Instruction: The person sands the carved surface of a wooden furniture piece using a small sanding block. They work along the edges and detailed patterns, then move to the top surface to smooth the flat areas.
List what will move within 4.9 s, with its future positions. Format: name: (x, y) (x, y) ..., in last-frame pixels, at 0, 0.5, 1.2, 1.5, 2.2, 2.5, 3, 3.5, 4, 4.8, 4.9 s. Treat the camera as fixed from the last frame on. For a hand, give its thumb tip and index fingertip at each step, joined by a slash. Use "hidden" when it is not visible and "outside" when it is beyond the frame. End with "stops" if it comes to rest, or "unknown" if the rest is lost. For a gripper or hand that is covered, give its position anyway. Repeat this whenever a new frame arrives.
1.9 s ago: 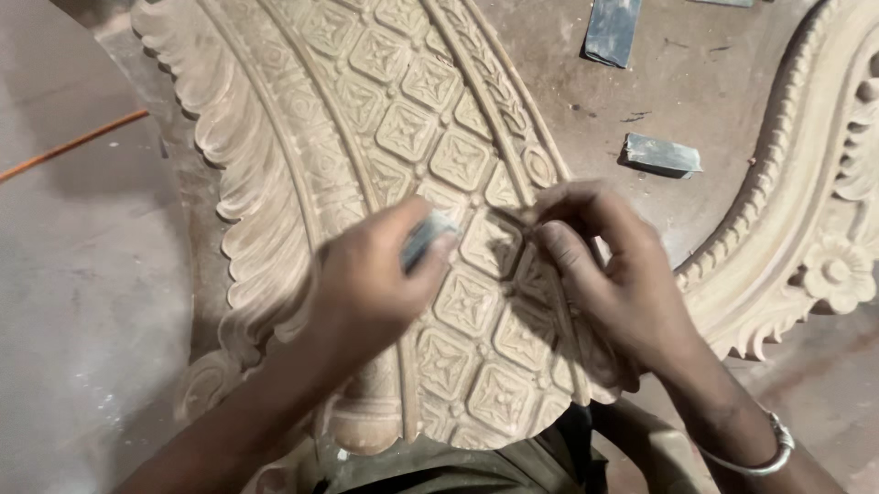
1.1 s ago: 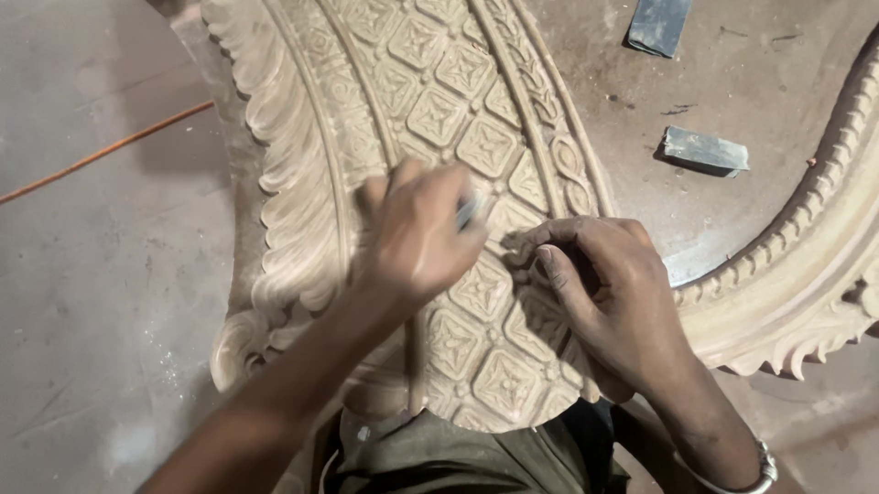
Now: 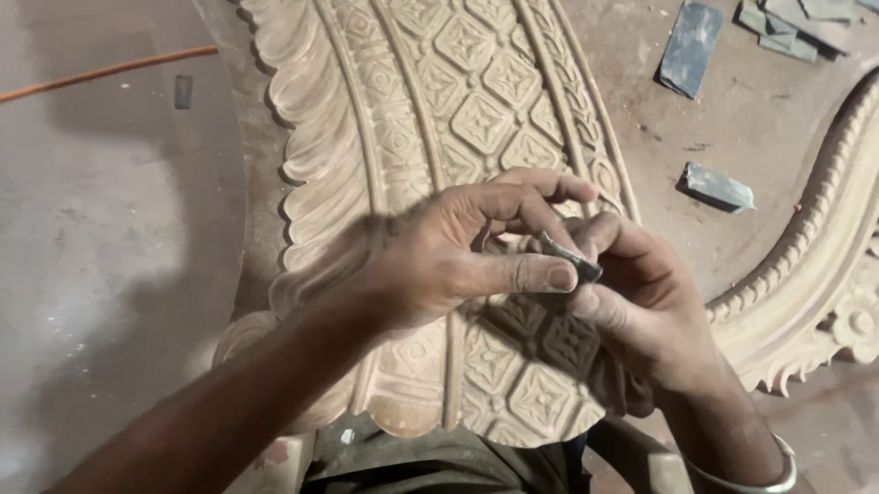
small folded grey-blue sandpaper piece: (570, 258) (541, 243) (516, 230) (482, 212) (504, 227) (516, 235) (508, 229) (504, 228) (500, 227) (478, 208) (475, 206)
left hand: (552, 281)/(558, 265) (457, 261)/(459, 223) (457, 247)/(454, 204) (457, 239)/(452, 185) (452, 247)/(447, 193) (448, 248)/(445, 194) (446, 253)/(446, 197) (447, 253)/(448, 200) (448, 238)/(443, 209) (432, 218)/(425, 187) (430, 217)/(426, 186)
right hand: (585, 296)/(586, 281) (491, 257)/(478, 236) (529, 245)/(524, 219) (496, 237)/(489, 212) (499, 234)/(491, 207) (510, 244)/(503, 216) (519, 232)/(507, 208) (515, 233)/(512, 224) (500, 223)/(503, 209) (474, 206)/(477, 207) (479, 186)/(485, 179)

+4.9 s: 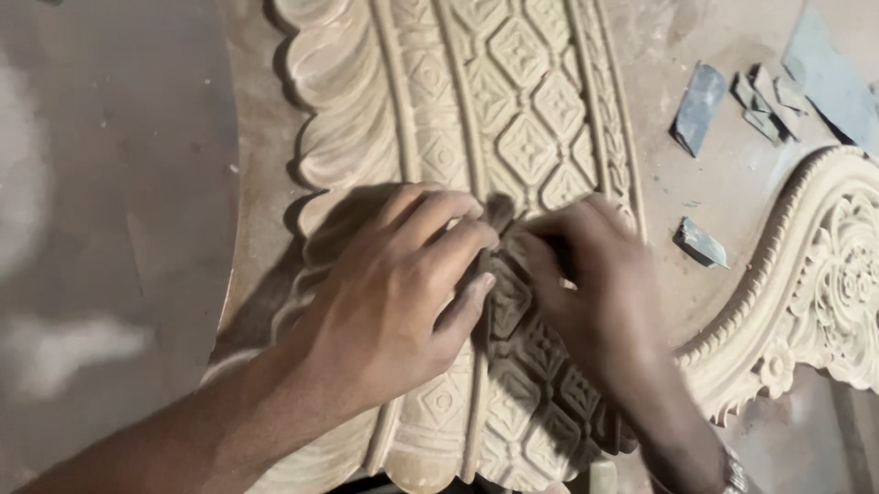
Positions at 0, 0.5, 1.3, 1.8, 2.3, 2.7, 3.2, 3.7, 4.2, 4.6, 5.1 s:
small folded grey-blue sandpaper piece: (509, 265) (494, 248) (490, 248) (492, 253) (493, 243) (564, 245) (542, 206) (569, 220) (577, 235) (558, 210) (640, 274)
left hand: (478, 286)/(477, 247) (471, 240)/(472, 210) (458, 241)/(459, 221) (456, 250)/(459, 233) (463, 262)/(468, 222) (515, 298)/(511, 209) (512, 294)/(506, 207) (508, 297)/(510, 216) (512, 295)/(507, 211) (507, 303)/(506, 220) (556, 346)/(576, 254)
right hand: (527, 250)/(533, 242) (508, 251)/(511, 233) (504, 245)/(506, 223) (541, 243)/(507, 236) (525, 251)/(507, 226) (561, 251)/(557, 218) (550, 236)/(555, 204) (579, 230)/(578, 222) (551, 230)/(556, 219) (549, 214)/(558, 198) (643, 288)/(654, 281)

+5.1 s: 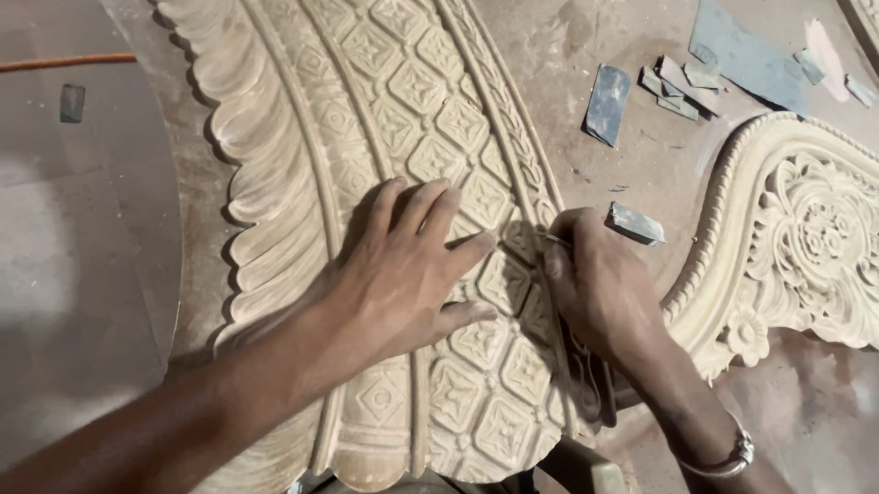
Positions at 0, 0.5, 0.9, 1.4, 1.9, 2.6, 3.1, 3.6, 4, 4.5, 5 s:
small folded grey-blue sandpaper piece: (554, 240) (474, 222) (490, 235) (479, 219) (500, 214) (497, 195) (484, 229) (508, 208) (533, 186) (471, 215) (508, 192)
left hand: (482, 311)/(482, 232) (460, 276)/(443, 198) (459, 272)/(443, 199) (462, 271)/(445, 198) (464, 268)/(446, 198) (463, 268)/(453, 201) (461, 261)/(451, 197) (457, 251)/(453, 202) (543, 177)/(550, 181) (478, 228)/(460, 214) (505, 204)/(500, 195)
right hand: (558, 251)/(567, 243) (486, 226)/(488, 213) (485, 237)/(484, 230) (496, 237)/(490, 208) (507, 221)/(510, 218) (519, 220)/(513, 196) (498, 233)/(491, 210) (482, 215)/(482, 208) (565, 202)/(552, 182) (569, 209)/(554, 196) (563, 214)/(547, 196)

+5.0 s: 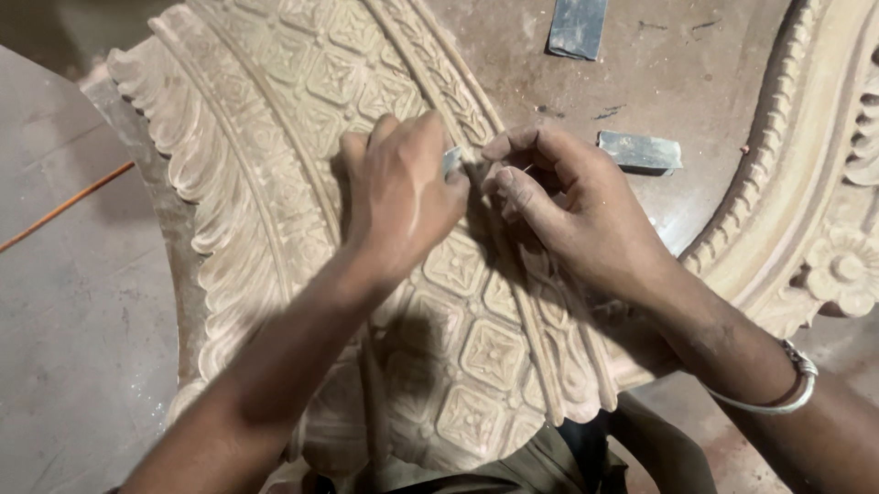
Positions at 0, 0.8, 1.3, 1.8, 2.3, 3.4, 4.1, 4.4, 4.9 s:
small folded grey-blue sandpaper piece: (452, 162) (428, 181) (435, 199) (451, 189) (454, 129) (463, 134) (471, 169) (483, 164) (461, 137)
left hand: (450, 177)/(441, 168) (438, 191)/(426, 180) (415, 211)/(414, 213) (397, 161)/(394, 130) (404, 168)/(402, 123) (416, 184)/(405, 107) (411, 198)/(398, 104) (412, 204)/(407, 122) (408, 201)/(416, 127)
right hand: (505, 180)/(493, 158) (527, 161)/(519, 146) (465, 250)/(464, 194) (481, 199)/(462, 159) (465, 151)/(456, 126) (459, 141)/(461, 123) (461, 168)/(464, 167) (474, 161)/(479, 160) (472, 146)/(478, 137)

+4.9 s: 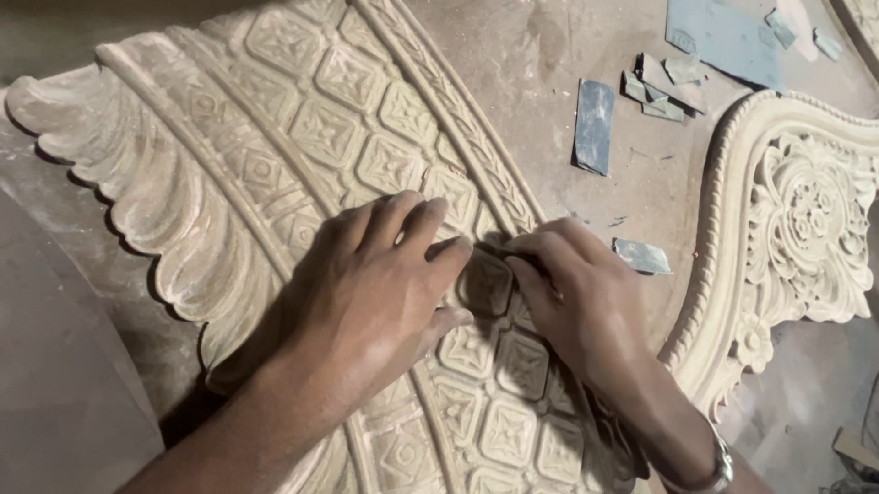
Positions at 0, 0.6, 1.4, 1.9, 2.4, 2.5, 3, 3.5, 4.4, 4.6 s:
small folded grey-blue sandpaper piece: (511, 254) hidden hidden (444, 261) (446, 274) (447, 277) (450, 292) hidden hidden (419, 288)
left hand: (458, 325)/(461, 238) (400, 291)/(417, 213) (377, 218)/(393, 210) (381, 207)/(385, 198) (392, 221)/(390, 190) (393, 223)/(388, 191) (357, 219)/(388, 182) (391, 191)/(385, 165) (383, 193)/(372, 185) (390, 187)/(376, 146)
right hand: (530, 269)/(531, 257) (459, 268)/(456, 244) (433, 275)/(439, 266) (478, 276)/(456, 244) (445, 276)/(424, 275) (447, 289)/(433, 275) (474, 296)/(440, 272) (462, 264)/(457, 247) (427, 276)/(422, 256) (428, 293)/(420, 268)

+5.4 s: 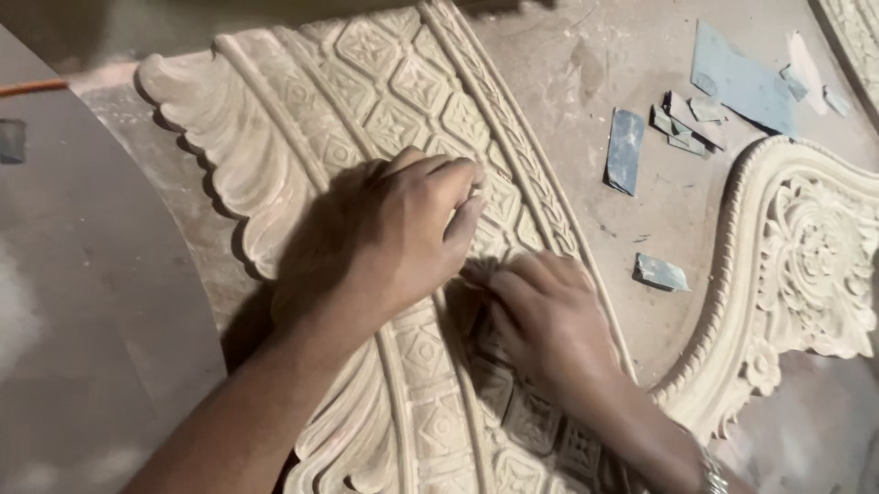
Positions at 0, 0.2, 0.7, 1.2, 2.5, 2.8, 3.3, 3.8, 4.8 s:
small folded grey-blue sandpaper piece: (477, 285) (573, 293) (480, 284) hidden (459, 215) (458, 214) (457, 212) (456, 205) (455, 191)
left hand: (466, 204)/(457, 193) (445, 274)/(434, 283) (397, 276)/(408, 272) (424, 277)/(442, 273) (397, 244)/(405, 208) (398, 244)/(408, 214) (390, 241)/(402, 199) (391, 242)/(402, 204) (399, 251)/(409, 215)
right hand: (499, 297)/(494, 273) (569, 317)/(566, 294) (496, 296)/(487, 271) (478, 337)/(467, 315) (450, 241)/(444, 220) (431, 231)/(426, 218) (457, 234)/(443, 223) (467, 270)/(450, 250) (453, 219)/(440, 199)

